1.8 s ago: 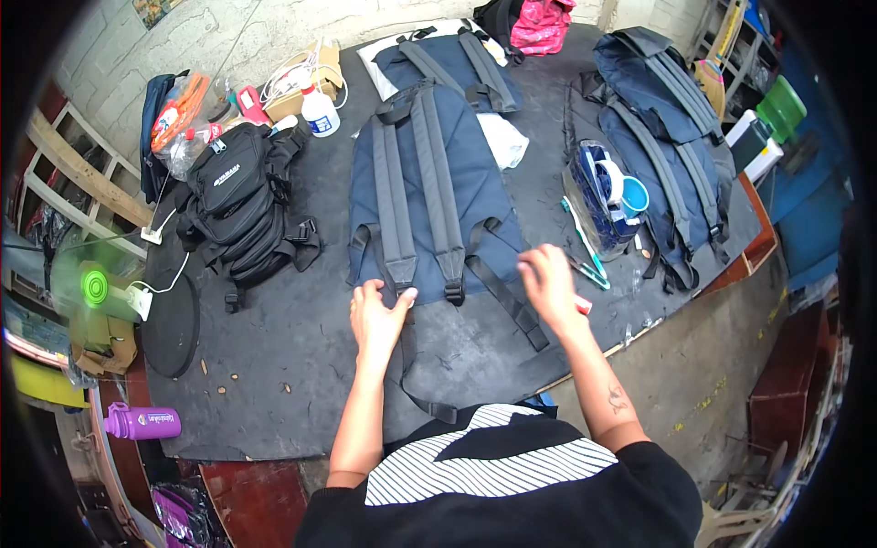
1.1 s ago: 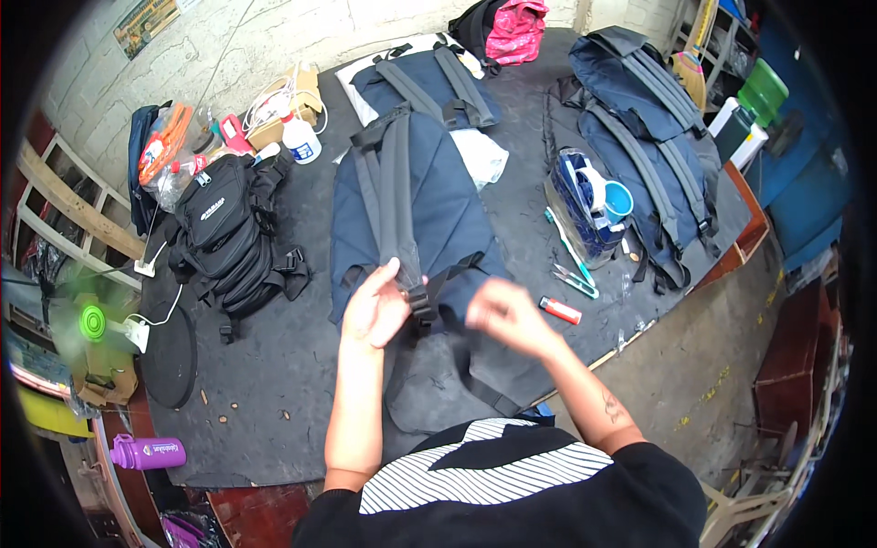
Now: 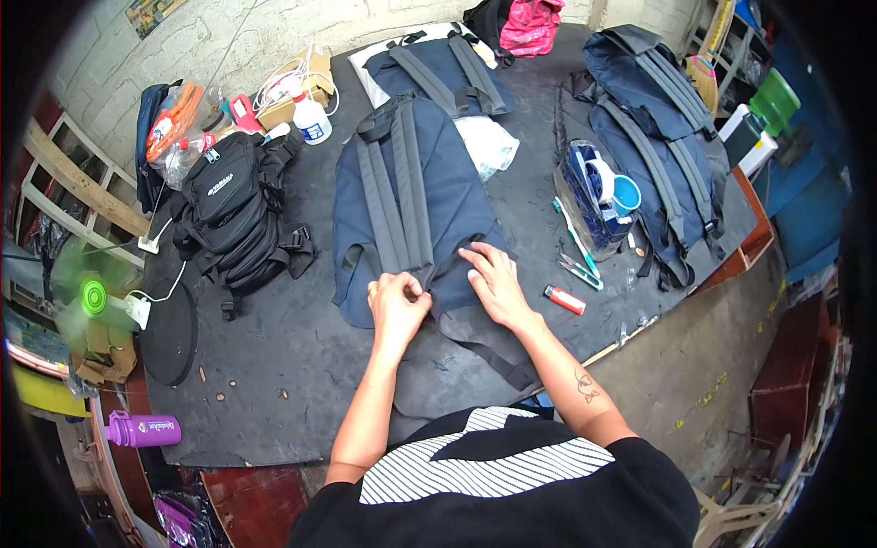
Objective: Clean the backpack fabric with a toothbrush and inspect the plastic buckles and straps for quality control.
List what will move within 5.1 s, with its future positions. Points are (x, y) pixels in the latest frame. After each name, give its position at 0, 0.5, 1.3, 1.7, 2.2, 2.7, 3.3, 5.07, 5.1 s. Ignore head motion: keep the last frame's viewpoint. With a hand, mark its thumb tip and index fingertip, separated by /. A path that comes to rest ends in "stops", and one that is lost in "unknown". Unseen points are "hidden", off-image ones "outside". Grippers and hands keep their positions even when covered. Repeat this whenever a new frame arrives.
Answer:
green-handled thread snips: (580, 271) (580, 271) (580, 271) (580, 271) (580, 271) (580, 271) (580, 271) (441, 305) (441, 304)
left hand: (425, 297)/(411, 290) (427, 280)/(419, 275) (408, 344)/(386, 329) (402, 404)/(396, 368) (436, 328)/(425, 260) (439, 329)/(456, 281) (445, 332)/(444, 315) outside outside
right hand: (469, 283)/(464, 261) (460, 272)/(456, 242) (450, 306)/(468, 297) (460, 320)/(465, 292) (450, 247)/(438, 196) (449, 208)/(443, 161) (538, 280)/(542, 261) (439, 307)/(433, 274) (439, 307)/(433, 275)

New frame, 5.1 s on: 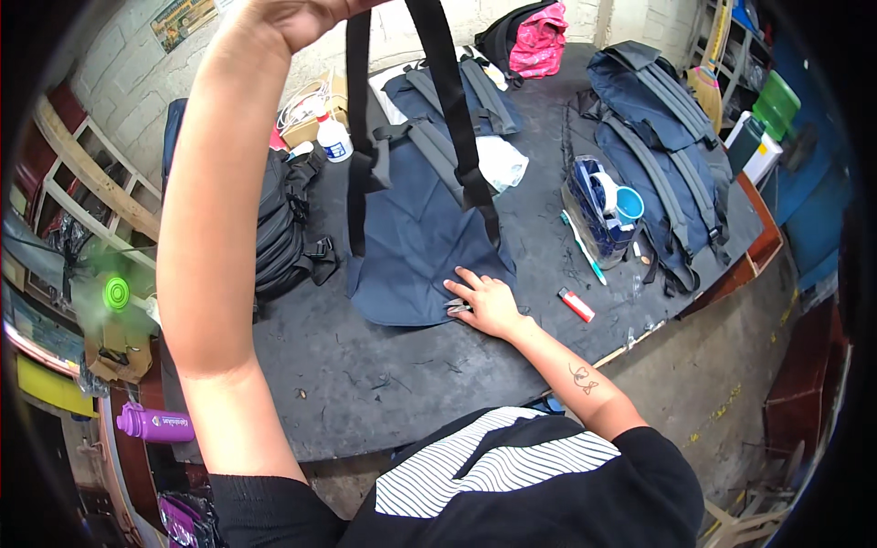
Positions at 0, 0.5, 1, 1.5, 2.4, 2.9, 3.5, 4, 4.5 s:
navy backpack with gray straps: (423, 226) (445, 224) (436, 228) (423, 220) stops
green-handled thread snips: (456, 307) (399, 318) (505, 270) (498, 261) (501, 270) (489, 264) (474, 288) stops
left hand: outside outside outside (311, 18)/(330, 6) (474, 280)/(462, 266) (466, 279)/(463, 275) (458, 277)/(457, 272) (454, 282)/(453, 273) (454, 284)/(452, 274)
right hand: (455, 315)/(449, 284) (398, 317)/(379, 290) (495, 265)/(492, 241) (502, 263)/(496, 229) (483, 286)/(485, 283) (486, 278)/(480, 282) (487, 284)/(475, 308) (484, 281)/(477, 303) (478, 284)/(469, 307)

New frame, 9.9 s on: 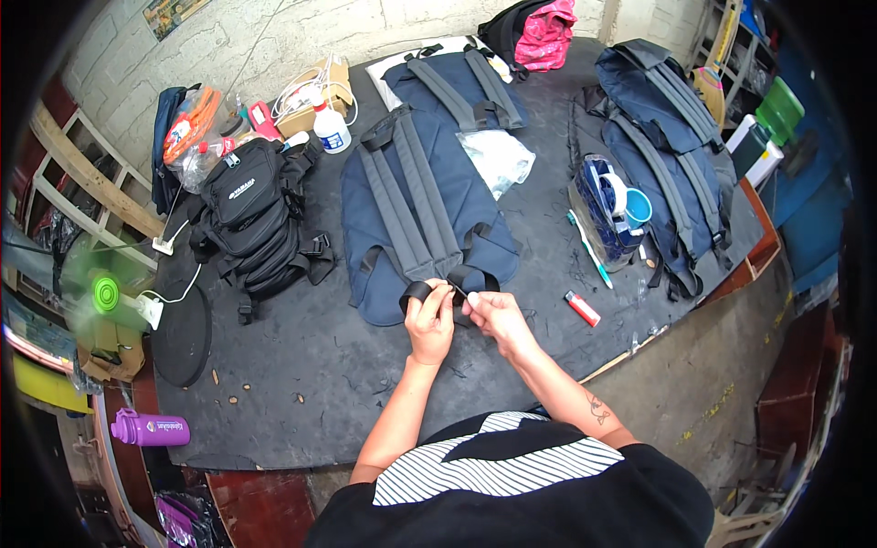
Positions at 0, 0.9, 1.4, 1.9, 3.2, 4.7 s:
green-handled thread snips: (465, 296) (474, 307) (482, 307) (484, 279) (464, 287) (470, 287)
right hand: (469, 296)/(464, 314) (475, 295)/(468, 314) (475, 295)/(475, 310) (471, 277)/(475, 270) (469, 282)/(466, 302) (473, 282)/(470, 302)

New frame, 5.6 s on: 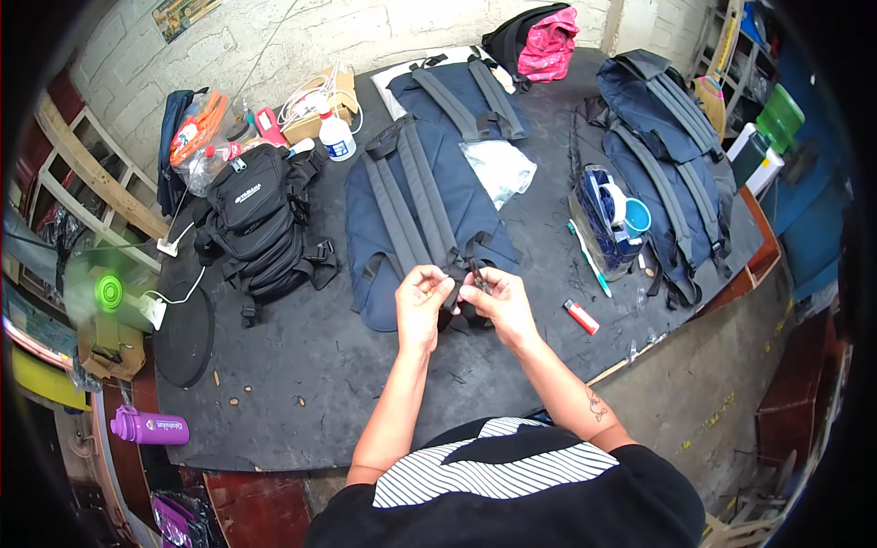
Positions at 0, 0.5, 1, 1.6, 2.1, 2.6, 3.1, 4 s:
green-handled thread snips: (480, 281) (480, 278) (482, 288) (471, 307) (470, 303) (469, 305) (461, 294) (466, 296)
left hand: (450, 280)/(444, 273) (456, 288)/(456, 282) (459, 291)/(458, 286) (447, 287)/(444, 281) stops
right hand: (463, 289)/(463, 285) (466, 288)/(464, 280) (470, 290)/(467, 285) (473, 296)/(463, 317) (471, 291)/(466, 313) stops

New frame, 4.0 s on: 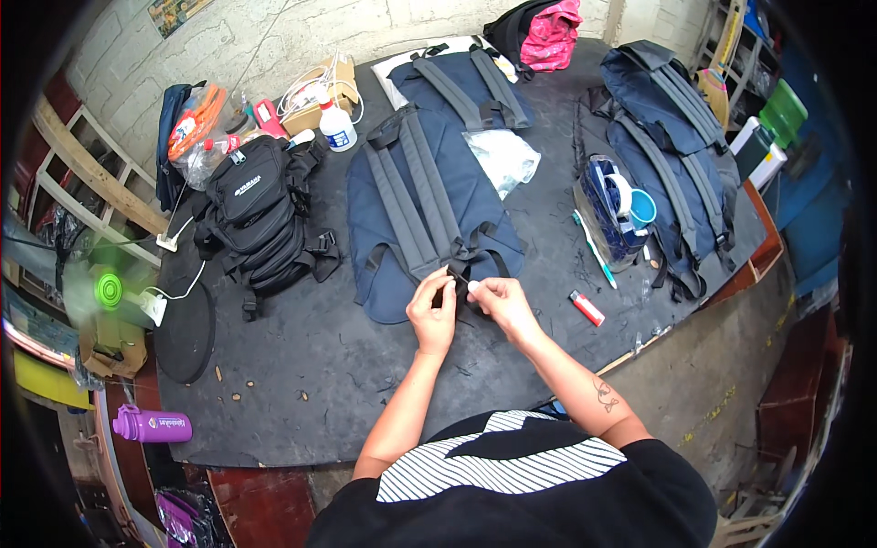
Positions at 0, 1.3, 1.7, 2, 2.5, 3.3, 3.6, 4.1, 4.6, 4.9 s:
green-handled thread snips: (470, 288) (470, 297) (469, 296) (469, 294) (470, 292) (484, 277) (482, 284) (476, 307) (475, 291) (475, 294)
right hand: (471, 283)/(472, 301) (470, 284)/(466, 305) (467, 285)/(463, 307) (468, 281)/(463, 305) (472, 280)/(469, 304) (468, 280)/(469, 277) (467, 283)/(467, 278) (478, 285)/(463, 301) stops

